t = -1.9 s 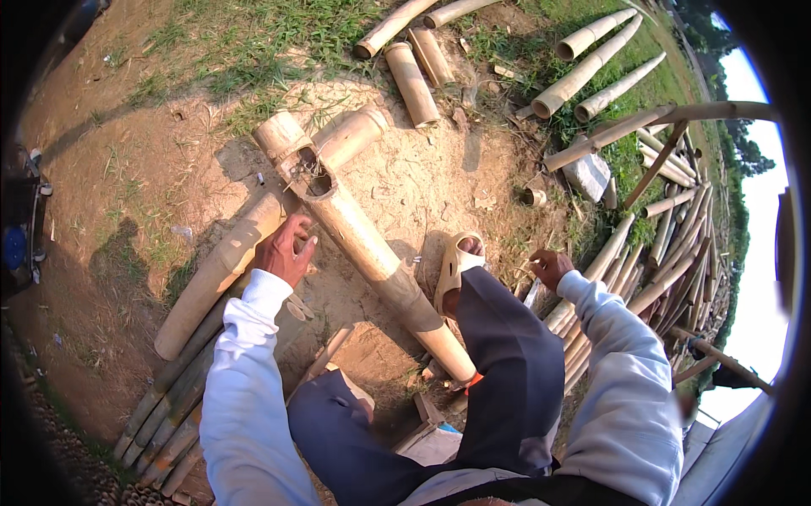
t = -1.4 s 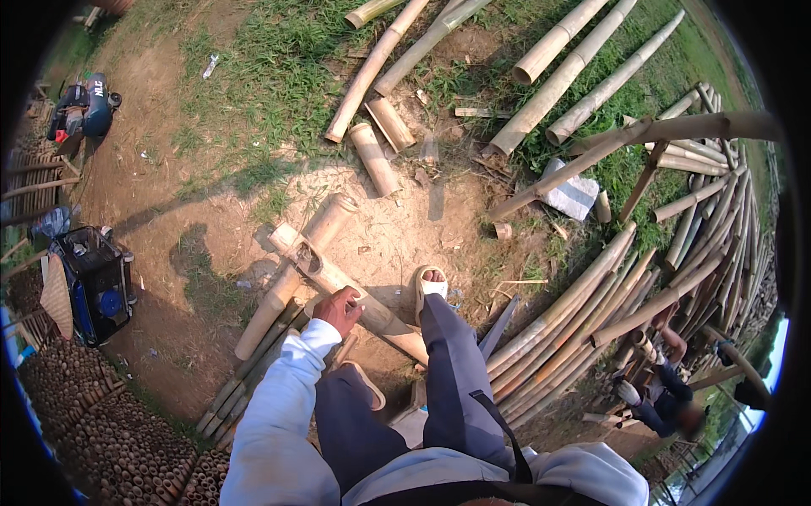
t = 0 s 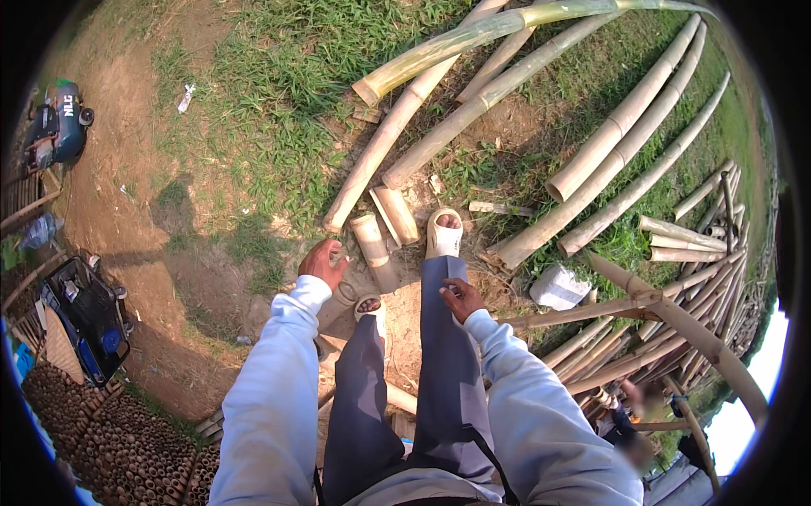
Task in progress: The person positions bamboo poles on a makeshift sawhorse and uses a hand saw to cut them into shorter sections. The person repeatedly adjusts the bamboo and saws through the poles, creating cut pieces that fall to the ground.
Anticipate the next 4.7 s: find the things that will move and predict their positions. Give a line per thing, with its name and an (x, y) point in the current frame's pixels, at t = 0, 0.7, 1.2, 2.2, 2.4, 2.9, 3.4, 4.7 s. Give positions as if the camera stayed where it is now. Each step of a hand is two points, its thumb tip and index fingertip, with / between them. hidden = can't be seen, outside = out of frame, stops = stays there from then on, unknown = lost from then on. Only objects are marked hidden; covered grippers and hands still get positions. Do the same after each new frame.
long green bamboo pole: (507, 23) (462, 39) (622, 92) (528, 230) (487, 267) (392, 330) (506, 328) (363, 324)
left hand: (344, 256)/(337, 241) (388, 93)/(373, 69) (485, 218)/(467, 202) (407, 369)/(392, 335) (414, 370)/(403, 337) (415, 363)/(408, 339) (409, 421)/(404, 404) (316, 466)/(311, 457)
right hand: (440, 291)/(445, 282) (487, 389)/(487, 386) (509, 383)/(506, 378) (507, 422)/(508, 409) (515, 423)/(516, 412) (501, 430)/(502, 420) (491, 446)/(494, 435) (418, 501)/(429, 487)

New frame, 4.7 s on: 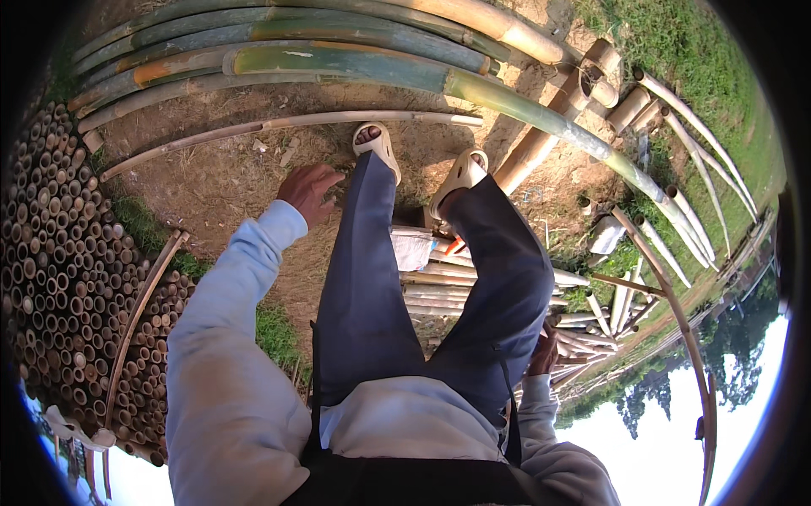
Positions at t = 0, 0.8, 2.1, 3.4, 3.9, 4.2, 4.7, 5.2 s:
long green bamboo pole: (532, 114) (532, 114) (532, 114) (545, 93) (555, 103) (531, 112) (545, 151) (547, 165)
left hand: (329, 203)/(339, 177) (375, 398)/(371, 391) (283, 237)/(285, 239) (492, 89)/(508, 60) (505, 95)/(520, 79) (460, 90)/(474, 68) (246, 69)/(253, 33) (430, 45)/(440, 26)
right hand: (557, 332)/(544, 320) (483, 391)/(486, 379) (489, 209)/(488, 210) (504, 277)/(525, 256) (464, 256)/(495, 237) (466, 257)/(496, 242) (468, 259)/(499, 253) (464, 261)/(497, 255)

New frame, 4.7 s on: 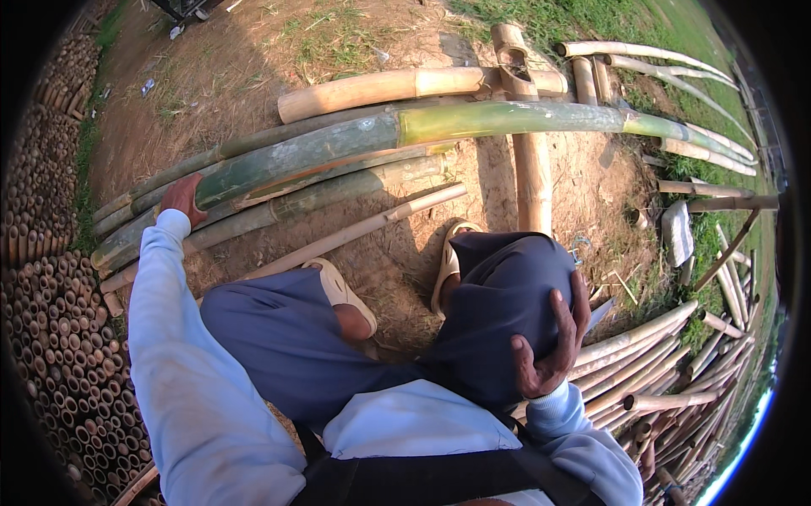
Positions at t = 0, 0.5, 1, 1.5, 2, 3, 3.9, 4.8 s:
long green bamboo pole: (507, 118) (515, 119) (506, 127) (447, 129) (414, 135) (495, 136) stops
thin tan bamboo measuring stick: (317, 249) (317, 249) (317, 249) (317, 249) (317, 249) (281, 261) (285, 258) (214, 257)
left hand: (204, 214)/(202, 177) (348, 126)/(348, 105) (480, 150)/(475, 120) (400, 156)/(401, 122) (279, 188)/(280, 151) (361, 224)/(353, 197) (344, 233)/(342, 212) (382, 235)/(382, 216)
right hand: (516, 335)/(556, 289) (514, 342)/(557, 295) (516, 337)/(555, 278) (491, 332)/(528, 270) (492, 336)/(528, 270) (505, 347)/(568, 280) (548, 191)/(539, 167) (486, 205)/(491, 188)

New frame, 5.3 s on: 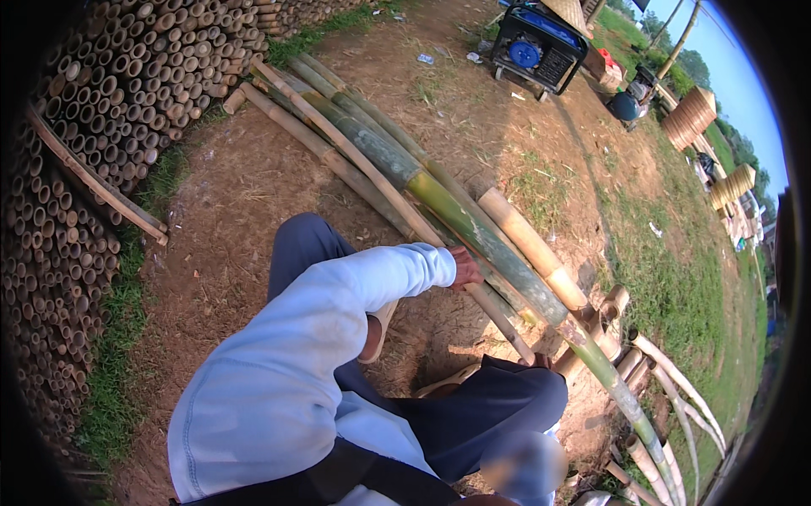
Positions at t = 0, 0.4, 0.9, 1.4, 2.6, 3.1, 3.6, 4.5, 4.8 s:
thin tan bamboo measuring stick: (387, 190) (394, 180) (405, 175) (427, 184) (442, 199) (447, 207) (475, 236) (463, 226) (466, 230)
hand saw with orange handle: hidden hidden hidden hidden hidden hidden (452, 502) outside (555, 505)
left hand: (454, 288)/(470, 282) (450, 262)/(465, 252) (456, 243)/(469, 233) (468, 244)/(478, 227) (503, 315)/(528, 280) (504, 317)/(531, 286) (499, 300)/(523, 277) stops
right hand: (520, 364)/(533, 358) (519, 338)/(535, 332) (527, 316)/(544, 310) (539, 310)/(551, 292) (525, 313)/(533, 296) (538, 330)/(551, 310) (438, 487)/(440, 491) outside outside

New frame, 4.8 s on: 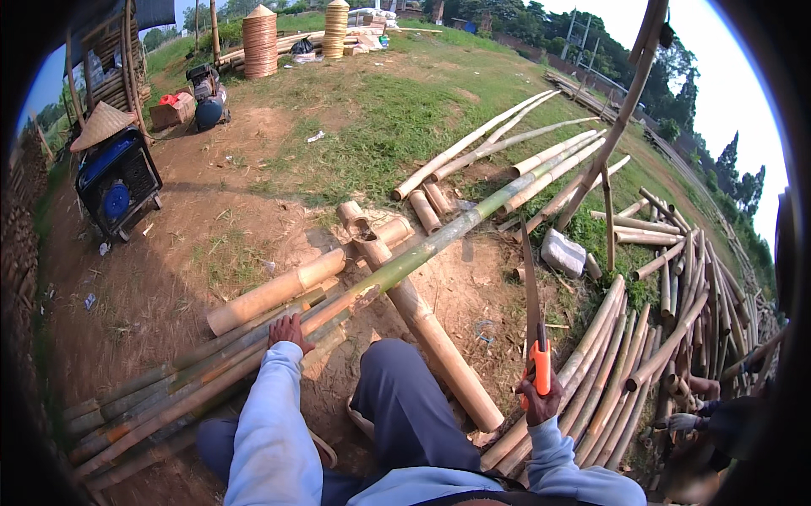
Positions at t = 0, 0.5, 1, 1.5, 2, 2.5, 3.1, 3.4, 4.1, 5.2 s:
thin tan bamboo measuring stick: (231, 377) (231, 375) (236, 373) (236, 371) (240, 371) (242, 370) (240, 370) (239, 369) (208, 354) (208, 354)
hand saw with orange handle: (536, 323) (401, 324) (399, 335) (415, 358) (410, 355) (412, 350) (379, 311) (371, 299) (368, 289) (364, 293)
left hand: (311, 347)/(296, 319) (309, 350)/(294, 322) (308, 349)/(293, 322) (308, 349)/(294, 323) (310, 350)/(297, 323) (311, 351)/(298, 326) (311, 349)/(299, 324) (313, 335)/(301, 318) (379, 326)/(373, 310) (384, 329)/(378, 328)
right hand: (528, 380)/(533, 375) (430, 375)/(433, 373) (425, 382)/(428, 381) (438, 396)/(436, 386) (435, 398)/(434, 390) (440, 393)/(436, 385) (412, 364)/(416, 364) (395, 341)/(403, 344) (374, 301)/(384, 305) (381, 306)/(395, 314)

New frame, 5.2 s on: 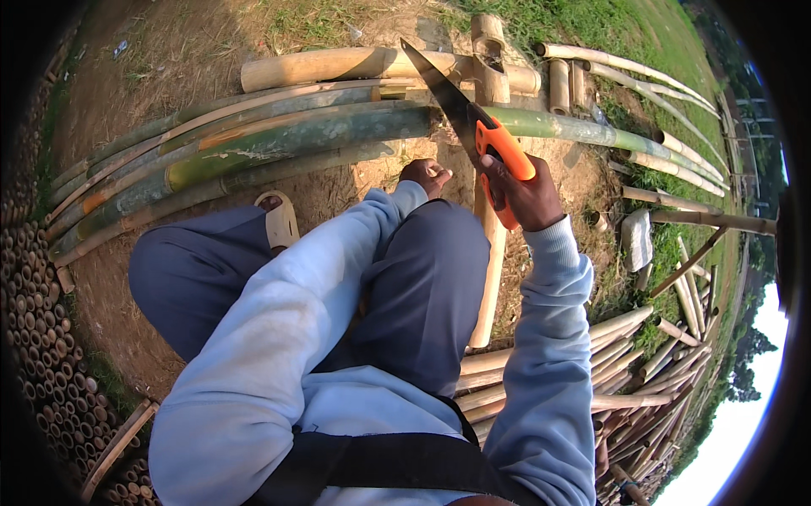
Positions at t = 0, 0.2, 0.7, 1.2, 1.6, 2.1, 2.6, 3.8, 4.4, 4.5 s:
long green bamboo pole: (494, 120) (494, 120) (494, 120) (494, 120) (469, 122) (475, 121) (474, 120) (468, 125) stops
hand saw with orange handle: (471, 126) (473, 125) (471, 124) (469, 130) (466, 140) (462, 136) (458, 136) (460, 127) (457, 140) (457, 140)
left hand: (450, 171)/(442, 164) (448, 145)/(448, 148) (443, 144)/(441, 146) (410, 169)/(399, 149) (349, 150)/(335, 105) (347, 148)/(340, 110) (346, 149)/(340, 111) (159, 219)/(182, 207) (338, 115)/(333, 86) (357, 122)/(353, 90)
right hand: (483, 158)/(489, 178) (485, 157)/(491, 175) (485, 161)/(490, 180) (476, 191)/(484, 204) (465, 210)/(468, 216) (458, 215)/(463, 222) (452, 216)/(457, 215) (457, 190)/(462, 183) (453, 214)/(459, 209) (451, 215)/(457, 212)

